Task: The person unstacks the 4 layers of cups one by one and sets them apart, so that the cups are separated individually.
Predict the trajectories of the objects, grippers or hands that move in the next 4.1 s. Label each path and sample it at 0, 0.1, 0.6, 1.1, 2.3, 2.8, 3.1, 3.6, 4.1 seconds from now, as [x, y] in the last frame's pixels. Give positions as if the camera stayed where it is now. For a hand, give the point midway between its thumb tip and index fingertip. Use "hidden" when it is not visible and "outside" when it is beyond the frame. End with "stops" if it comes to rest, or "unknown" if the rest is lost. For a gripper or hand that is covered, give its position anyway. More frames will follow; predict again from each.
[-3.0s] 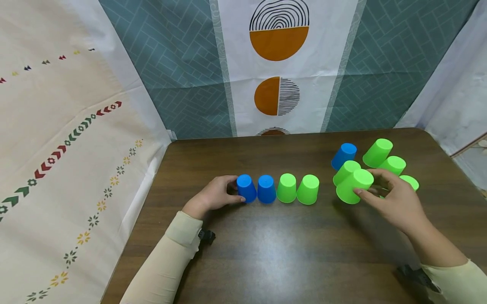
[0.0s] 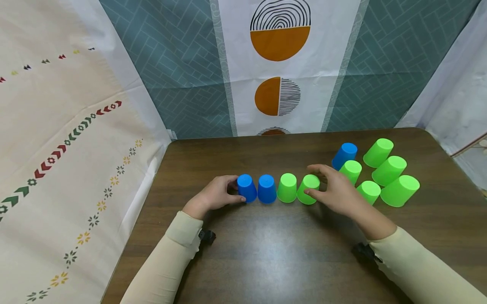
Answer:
green plastic cup: [308, 189] [308, 189] [309, 189] [325, 182] [419, 188] [404, 207] [393, 213] stops
right hand: [306, 180] [304, 180] [305, 184] [323, 177] [415, 183] [406, 202] [395, 208] [392, 208] [391, 207]

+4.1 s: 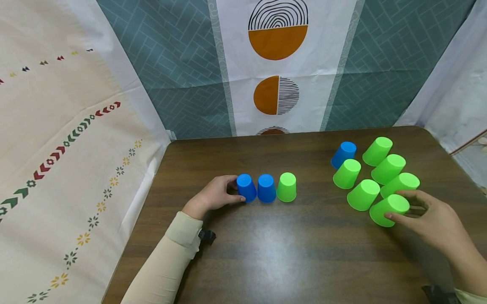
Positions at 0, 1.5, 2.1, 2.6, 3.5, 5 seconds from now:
green plastic cup: [287, 187] [287, 187] [287, 185] [301, 168] [310, 164] [310, 164]
right hand: [390, 205] [290, 182] [285, 181] [300, 162] [311, 159] [269, 173]

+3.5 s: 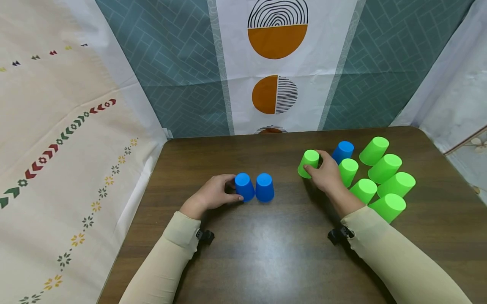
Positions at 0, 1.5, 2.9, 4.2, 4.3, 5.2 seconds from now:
blue plastic cup: [264, 187] [264, 187] [285, 181] [313, 190] stops
right hand: [309, 158] [268, 172] [284, 176] [312, 187] stops

